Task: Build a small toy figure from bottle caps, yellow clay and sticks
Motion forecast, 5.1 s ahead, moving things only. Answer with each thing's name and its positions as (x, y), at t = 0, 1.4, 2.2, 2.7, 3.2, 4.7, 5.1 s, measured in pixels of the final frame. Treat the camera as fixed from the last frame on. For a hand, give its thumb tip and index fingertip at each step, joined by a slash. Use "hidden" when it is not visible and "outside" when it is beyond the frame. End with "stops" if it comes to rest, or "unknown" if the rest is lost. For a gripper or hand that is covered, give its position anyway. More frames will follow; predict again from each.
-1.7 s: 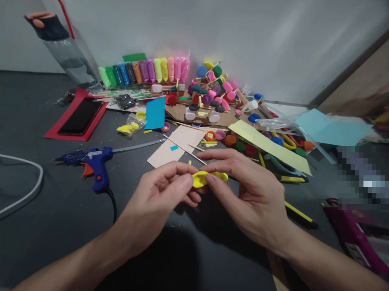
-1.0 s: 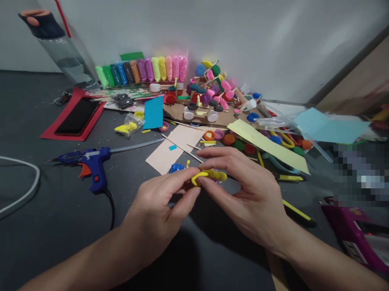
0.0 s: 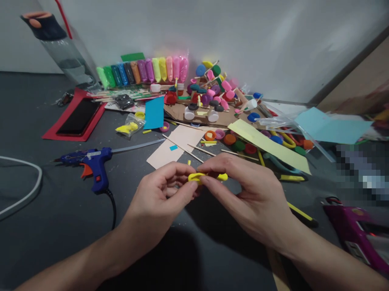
flattened yellow clay piece: (196, 177) (188, 177) (196, 195) (197, 195) (197, 194) (189, 182) (189, 182)
left hand: (201, 180)/(201, 176) (201, 172)/(195, 183) (203, 193)/(206, 202) (203, 193)/(202, 201) (202, 192)/(198, 201) (197, 184)/(196, 190) (197, 182)/(197, 186)
right hand: (203, 175)/(198, 175) (196, 193)/(180, 164) (194, 204)/(182, 187) (194, 205)/(184, 189) (193, 205)/(183, 190) (196, 182)/(203, 186) (198, 180)/(202, 185)

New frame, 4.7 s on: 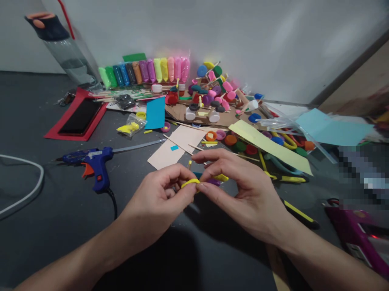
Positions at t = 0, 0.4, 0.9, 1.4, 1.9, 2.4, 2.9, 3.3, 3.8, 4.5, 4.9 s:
flattened yellow clay piece: (190, 183) (190, 182) (196, 185) (193, 183) (188, 190) (197, 179) (195, 180) (190, 178) (188, 176) (193, 191) (199, 183)
left hand: (198, 184)/(197, 190) (198, 183)/(198, 186) (203, 173)/(208, 189) (192, 158)/(201, 187) (188, 166)/(189, 204) (202, 181)/(201, 203) (197, 173)/(201, 200) (197, 173)/(198, 194) (195, 170)/(196, 196) (200, 186)/(180, 220) (204, 185)/(203, 204)
right hand: (197, 182)/(204, 186) (199, 181)/(203, 185) (204, 173)/(206, 181) (202, 187)/(194, 177) (197, 193)/(192, 191) (203, 192)/(201, 184) (199, 191)/(194, 174) (202, 189)/(191, 170) (197, 211)/(183, 165) (192, 203)/(181, 179) (194, 196)/(189, 173)

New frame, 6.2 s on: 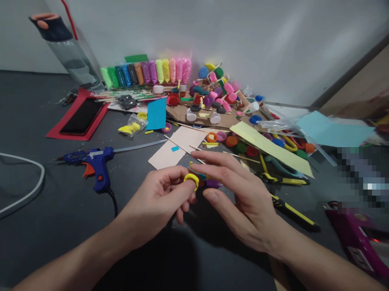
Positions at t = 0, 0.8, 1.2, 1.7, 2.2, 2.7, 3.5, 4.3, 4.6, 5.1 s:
flattened yellow clay piece: (191, 180) (194, 184) (198, 186) (196, 182) (196, 188) (196, 191) (195, 188) (196, 190) (195, 188) (189, 177)
left hand: (199, 181)/(198, 195) (198, 179)/(194, 199) (202, 186)/(200, 199) (204, 183)/(199, 181) (205, 182)/(203, 186) (207, 186)/(201, 191) (206, 182)/(201, 185) (203, 190)/(202, 191) (207, 186)/(201, 190) (205, 177)/(199, 178)
right hand: (203, 189)/(191, 169) (205, 194)/(186, 170) (200, 183)/(198, 180) (202, 176)/(199, 180) (205, 194)/(180, 172) (208, 203)/(180, 175) (206, 218)/(181, 170) (205, 191)/(188, 176) (206, 193)/(186, 176) (209, 209)/(187, 165)

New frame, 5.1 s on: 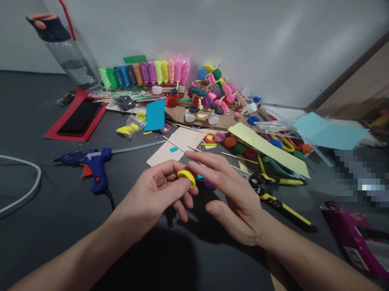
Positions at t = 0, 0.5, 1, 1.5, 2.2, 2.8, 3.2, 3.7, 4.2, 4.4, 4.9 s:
flattened yellow clay piece: (187, 178) (193, 185) (193, 188) (196, 188) (199, 187) (195, 189) (196, 185) (175, 167) (172, 175) (174, 175) (175, 179)
toy scooter with blue and purple bottle caps: (200, 178) (200, 178) (200, 178) (200, 178) (200, 178) (200, 178) (200, 178) (200, 178) (193, 174) (192, 173) (187, 176)
left hand: (203, 178)/(197, 179) (199, 183)/(200, 194) (198, 184)/(200, 198) (200, 193)/(202, 197) (202, 176)/(215, 182) (200, 174)/(209, 198) (201, 180)/(205, 190) (188, 163)/(183, 167) (181, 172)/(176, 176) (182, 174)/(179, 178) (178, 177)/(173, 184)
right hand: (207, 210)/(184, 166) (208, 203)/(186, 174) (209, 207)/(183, 176) (201, 189)/(197, 183) (205, 177)/(203, 181) (205, 195)/(201, 195) (206, 194)/(199, 184) (209, 174)/(206, 169) (188, 178)/(187, 173) (189, 175)/(188, 176) (186, 177)/(187, 180)

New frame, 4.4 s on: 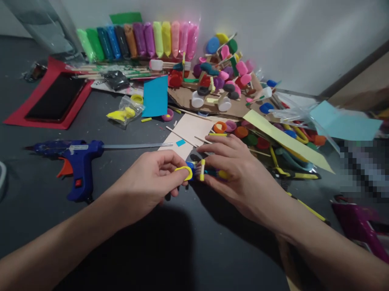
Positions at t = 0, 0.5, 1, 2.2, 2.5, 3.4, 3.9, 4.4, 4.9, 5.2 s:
flattened yellow clay piece: (184, 173) (185, 177) (187, 176) (187, 176) (187, 176) (190, 177) stops
left hand: (194, 172)/(190, 176) (189, 175)/(182, 184) (193, 172)/(187, 182) (188, 172)/(186, 177) (189, 174)/(186, 180) (189, 177)/(188, 180) (189, 178)/(188, 178) (192, 175)/(192, 172) (194, 176)/(190, 179) (195, 177)/(192, 176)
right hand: (201, 172)/(199, 173) (199, 175)/(199, 178) (200, 173)/(197, 178) (200, 173)/(198, 178) (200, 173)/(197, 178) (199, 178)/(192, 170) (200, 178)/(192, 170) (204, 179)/(194, 175) (203, 179)/(195, 175) (203, 179)/(198, 173)

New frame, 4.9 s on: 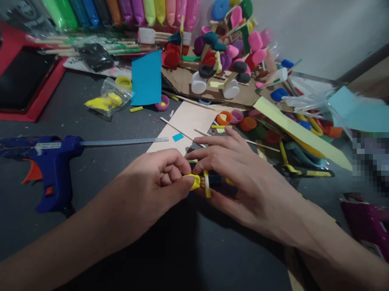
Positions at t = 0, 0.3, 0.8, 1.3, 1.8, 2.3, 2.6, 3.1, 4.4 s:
flattened yellow clay piece: (193, 181) (192, 180) (195, 182) (198, 184) (189, 181) (186, 179) (188, 184) (199, 200) (200, 212)
toy scooter with blue and purple bottle caps: (213, 180) (214, 180) (214, 179) (214, 179) (213, 179) (211, 179) (209, 179) (221, 192) (219, 186)
left hand: (193, 179)/(188, 183) (195, 181)/(192, 179) (199, 181)/(195, 184) (200, 178)/(196, 181) (198, 170)/(189, 170) (178, 176)/(184, 176) (184, 183)/(185, 181) (198, 205)/(192, 194) (198, 208)/(191, 215)
right hand: (205, 183)/(195, 179) (204, 183)/(198, 176) (206, 180)/(204, 181) (204, 182)/(202, 181) (206, 181)/(202, 180) (204, 182)/(201, 181) (206, 181)/(203, 185) (240, 199)/(237, 195) (276, 197)/(277, 192)

